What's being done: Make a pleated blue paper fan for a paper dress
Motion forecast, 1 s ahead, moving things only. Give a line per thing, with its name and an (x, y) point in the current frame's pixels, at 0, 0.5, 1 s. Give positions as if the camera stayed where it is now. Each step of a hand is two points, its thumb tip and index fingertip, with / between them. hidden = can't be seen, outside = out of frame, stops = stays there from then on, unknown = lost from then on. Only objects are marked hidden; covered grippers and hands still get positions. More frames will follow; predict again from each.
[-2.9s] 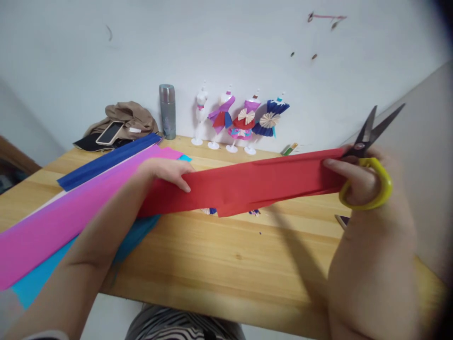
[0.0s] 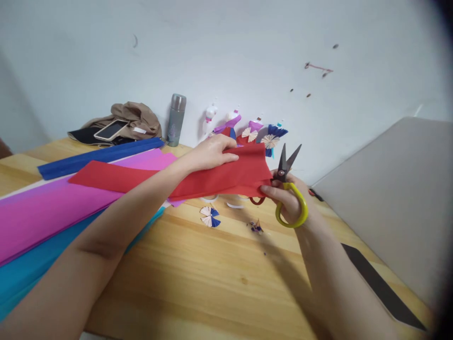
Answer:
scissors with red and yellow handles: (282, 181) (292, 186) (286, 187)
left hand: (237, 157)/(230, 160) (246, 179)/(248, 156) unknown

